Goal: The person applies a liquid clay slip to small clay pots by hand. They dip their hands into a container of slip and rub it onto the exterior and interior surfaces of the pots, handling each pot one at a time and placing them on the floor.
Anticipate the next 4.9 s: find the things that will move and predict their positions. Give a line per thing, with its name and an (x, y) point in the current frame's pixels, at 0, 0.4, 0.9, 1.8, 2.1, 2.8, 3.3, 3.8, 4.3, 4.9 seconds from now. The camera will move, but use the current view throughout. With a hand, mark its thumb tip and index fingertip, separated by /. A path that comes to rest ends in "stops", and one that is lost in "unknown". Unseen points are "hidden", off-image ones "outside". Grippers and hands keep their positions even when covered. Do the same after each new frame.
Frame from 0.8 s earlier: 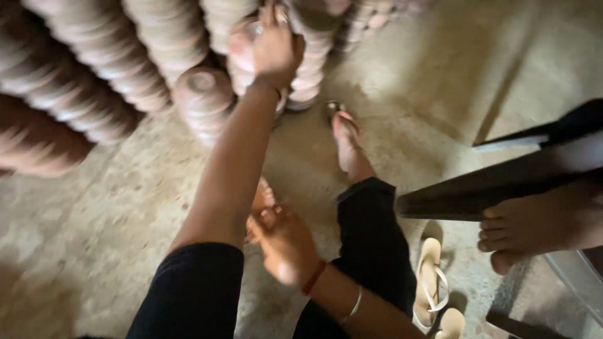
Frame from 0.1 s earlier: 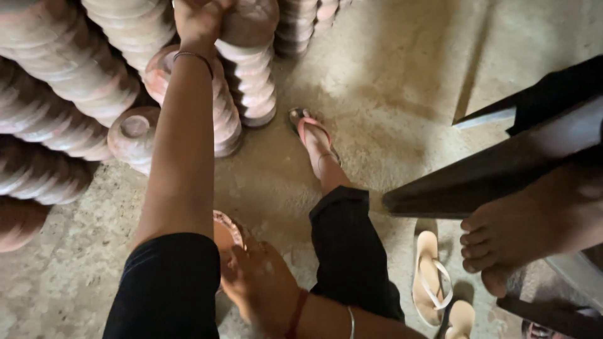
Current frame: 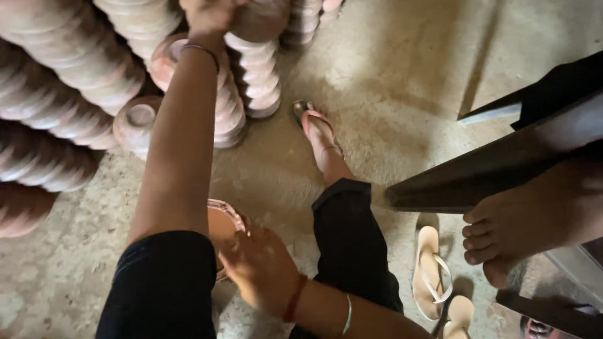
small round clay pot: (256, 15) (179, 118) outside outside outside outside outside outside outside outside
left hand: (241, 2)/outside (211, 149)/(176, 108) (121, 336)/(144, 317) outside/(135, 332) outside outside outside/(141, 334) outside outside/(157, 337) outside
right hand: (234, 266)/(232, 257) (246, 253)/(244, 255) outside outside (194, 335)/(172, 314) outside outside/(124, 333) outside outside outside

